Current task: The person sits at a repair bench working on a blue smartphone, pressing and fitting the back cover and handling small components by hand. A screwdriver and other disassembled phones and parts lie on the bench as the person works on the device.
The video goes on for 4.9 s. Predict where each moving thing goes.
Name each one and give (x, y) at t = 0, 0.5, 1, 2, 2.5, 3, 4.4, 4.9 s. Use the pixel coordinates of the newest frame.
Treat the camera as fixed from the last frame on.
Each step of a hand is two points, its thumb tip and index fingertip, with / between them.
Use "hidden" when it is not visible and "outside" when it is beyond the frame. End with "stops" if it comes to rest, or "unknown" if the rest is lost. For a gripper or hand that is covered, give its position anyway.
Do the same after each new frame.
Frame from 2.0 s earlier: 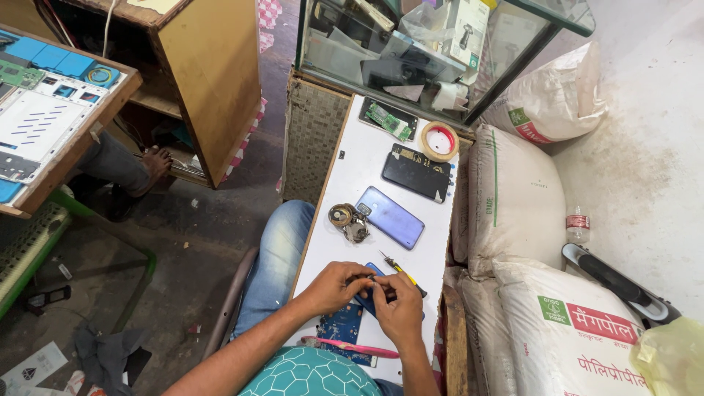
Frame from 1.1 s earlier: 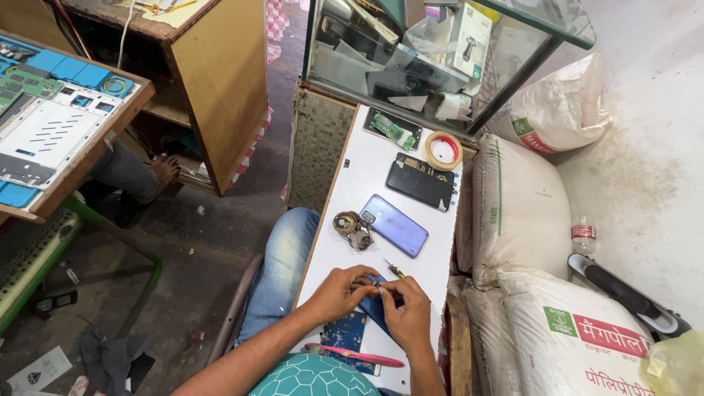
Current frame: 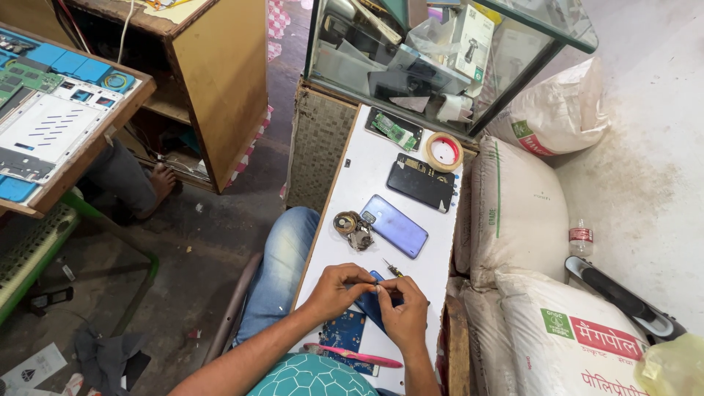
small phone component: (375, 284) (375, 285) (376, 287) (377, 286) (375, 286) (375, 287) (372, 285) (359, 281)
left hand: (372, 287)/(373, 282) (372, 289)/(372, 286) (372, 290)/(373, 287) (376, 296)/(371, 288) (376, 294)/(379, 280) (374, 297)/(374, 285) (374, 292)/(375, 284) (352, 282)/(358, 275)

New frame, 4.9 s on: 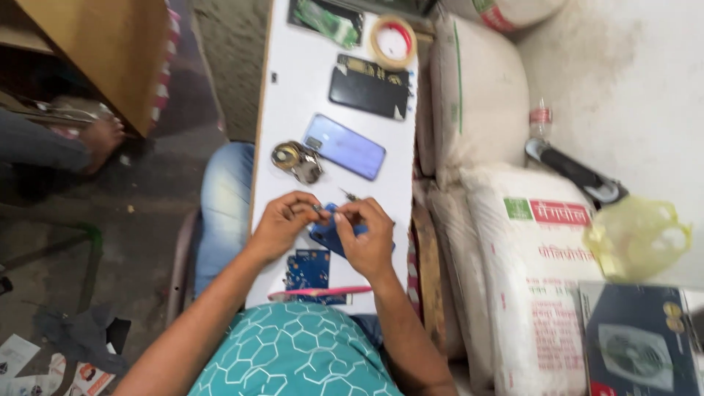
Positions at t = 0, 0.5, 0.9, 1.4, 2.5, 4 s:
small phone component: (321, 210) (313, 210) (311, 209) (324, 208) (334, 204) (335, 203)
left hand: (315, 212)/(320, 203) (309, 213)/(313, 207) (308, 213)/(312, 209) (324, 210)/(328, 203) (337, 210)/(340, 204) (336, 209)/(338, 203)
right hand: (339, 214)/(340, 209) (323, 215)/(323, 209) (319, 216)/(322, 211) (328, 214)/(330, 209) (338, 206)/(339, 205) (338, 207)/(338, 203)

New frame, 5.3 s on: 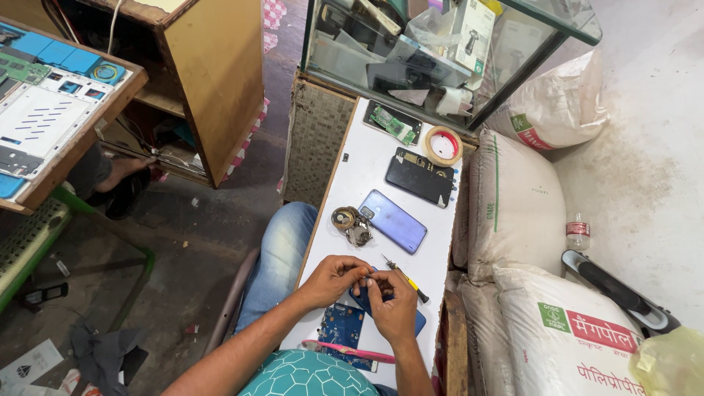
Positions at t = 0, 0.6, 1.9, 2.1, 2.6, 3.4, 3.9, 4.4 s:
small phone component: (368, 275) (370, 276) (358, 283) (358, 285) (354, 283) (354, 284) (368, 278) (371, 273)
left hand: (368, 269)/(374, 274) (367, 282)/(377, 273) (353, 288)/(362, 278) (353, 292)/(361, 279) (349, 290)/(357, 278) (347, 290)/(356, 279) (366, 282)/(376, 272) (367, 279)/(375, 266)

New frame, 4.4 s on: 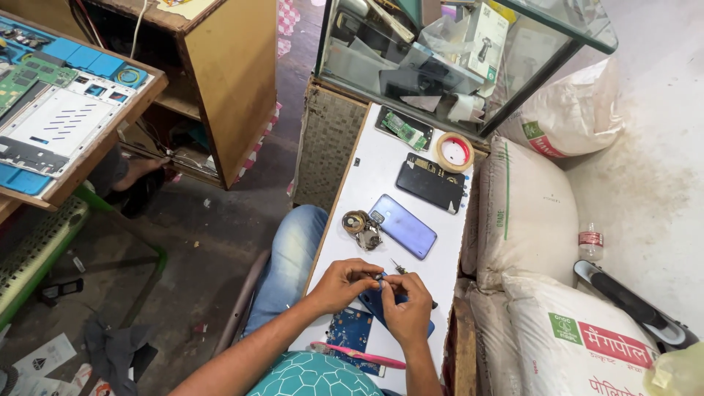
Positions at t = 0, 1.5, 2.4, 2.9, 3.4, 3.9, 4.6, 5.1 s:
left hand: (376, 283)/(383, 271) (372, 275)/(379, 271) (374, 278)/(380, 270) (373, 282)/(373, 275) (370, 281)/(369, 275) (367, 282)/(369, 277) (374, 277)/(375, 271) (373, 280)/(375, 269)

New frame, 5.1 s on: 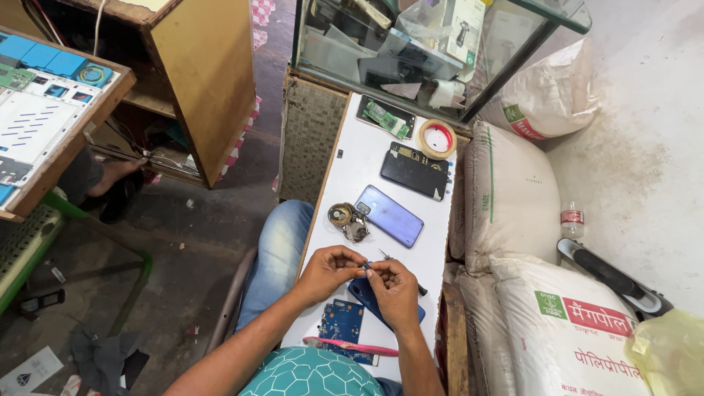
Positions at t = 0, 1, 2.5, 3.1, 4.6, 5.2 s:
left hand: (363, 271)/(365, 260) (348, 282)/(355, 264) (367, 276)/(370, 264) stops
right hand: (368, 271)/(369, 268) (359, 278)/(359, 274) (377, 269)/(375, 266) (373, 275)/(373, 272) (384, 271)/(385, 269) (380, 272)/(381, 269)

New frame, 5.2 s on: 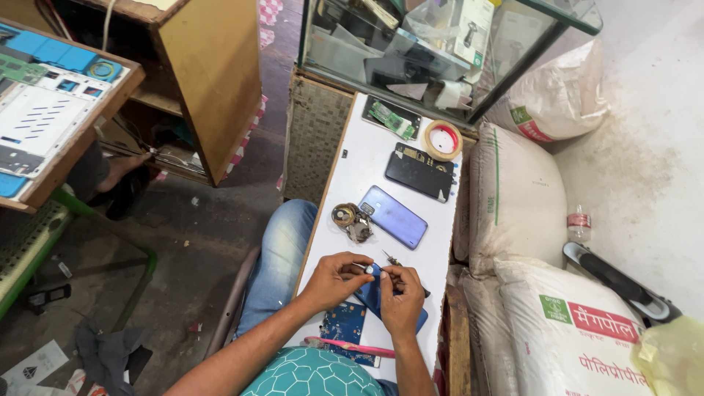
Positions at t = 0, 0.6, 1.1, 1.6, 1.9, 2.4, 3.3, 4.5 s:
small phone component: (368, 270) (364, 269) (356, 277) (358, 279) (358, 280) (356, 280) (375, 268) (368, 264)
left hand: (371, 279)/(372, 262) (365, 276)/(365, 261) (353, 285)/(353, 270) (355, 286)/(355, 271) (355, 287)/(355, 272) (356, 288)/(357, 276) (374, 273)/(375, 263) (364, 265)/(367, 261)
right hand: (383, 273)/(384, 270) (380, 274)/(381, 271) (372, 279)/(373, 273) (368, 282)/(368, 276) (367, 283)/(367, 277) (366, 286)/(368, 282) (379, 275)/(380, 268) (368, 268)/(369, 272)

